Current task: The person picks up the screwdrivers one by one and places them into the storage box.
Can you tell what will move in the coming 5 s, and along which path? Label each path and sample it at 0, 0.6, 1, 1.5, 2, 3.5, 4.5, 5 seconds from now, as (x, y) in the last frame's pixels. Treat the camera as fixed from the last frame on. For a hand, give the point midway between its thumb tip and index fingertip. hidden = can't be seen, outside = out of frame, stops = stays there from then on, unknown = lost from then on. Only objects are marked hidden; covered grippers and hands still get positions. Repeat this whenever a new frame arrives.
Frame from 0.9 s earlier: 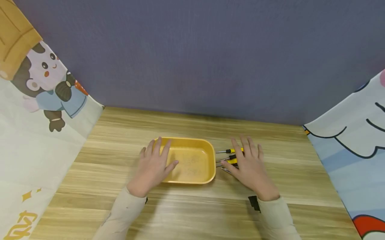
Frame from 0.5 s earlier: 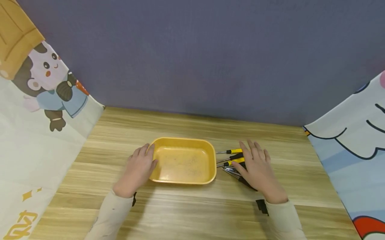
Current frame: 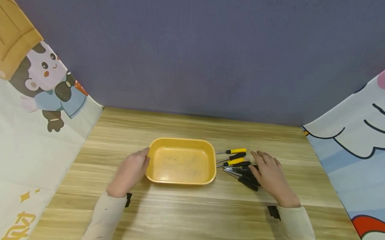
black screwdriver with yellow markings: (245, 167) (249, 168) (248, 168) (248, 167) (247, 164) (181, 140) (180, 156) (183, 159)
right hand: (253, 161) (259, 168) (258, 168) (258, 169) (260, 166) (190, 138) (193, 159) (194, 150)

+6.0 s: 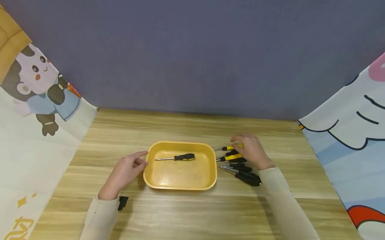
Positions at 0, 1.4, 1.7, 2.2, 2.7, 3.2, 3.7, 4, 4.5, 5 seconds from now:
yellow-handled screwdriver: (230, 147) (227, 144) (223, 140) (198, 136) (176, 144) (174, 151) (175, 152) (179, 153) stops
right hand: (233, 144) (230, 145) (227, 142) (201, 138) (181, 146) (179, 152) (180, 152) (183, 148) (209, 146) (239, 164)

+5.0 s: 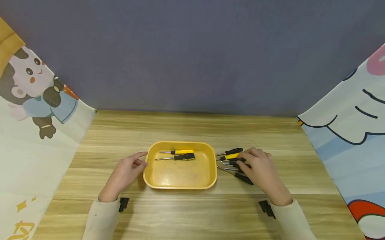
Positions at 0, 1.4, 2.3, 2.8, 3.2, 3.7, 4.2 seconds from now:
slim black screwdriver: (241, 177) (241, 176) (241, 175) (238, 163) (207, 147) (179, 145) (177, 151)
right hand: (239, 162) (244, 180) (245, 179) (242, 166) (212, 150) (184, 146) (181, 152)

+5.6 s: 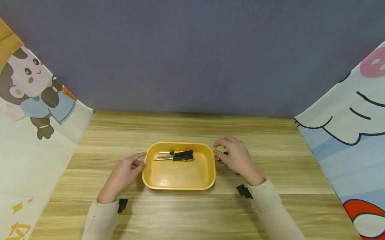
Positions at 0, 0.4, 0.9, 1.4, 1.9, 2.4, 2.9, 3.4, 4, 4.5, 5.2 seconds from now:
large black screwdriver: (232, 172) (232, 172) (243, 172) (244, 172) (246, 170) (235, 158) (200, 147) (176, 144) (174, 151) (175, 152) (178, 151)
right hand: (215, 150) (243, 159) (253, 170) (251, 174) (253, 171) (242, 159) (206, 148) (181, 144) (178, 150) (180, 150) (197, 145)

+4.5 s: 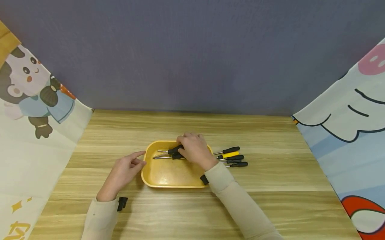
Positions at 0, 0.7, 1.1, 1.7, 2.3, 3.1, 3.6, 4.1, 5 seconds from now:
yellow-handled screwdriver: (227, 155) (227, 155) (227, 155) (227, 155) (227, 154) (227, 155) (227, 156) (226, 155) (228, 145)
right hand: (179, 148) (196, 143) (216, 146) (238, 154) (235, 155) (234, 155) (233, 157) (233, 156) (236, 147)

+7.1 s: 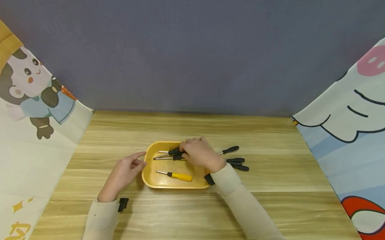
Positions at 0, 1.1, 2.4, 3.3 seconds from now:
small black screwdriver: (239, 167) (239, 167) (232, 157) (175, 148)
right hand: (183, 155) (245, 166) (238, 158) (181, 148)

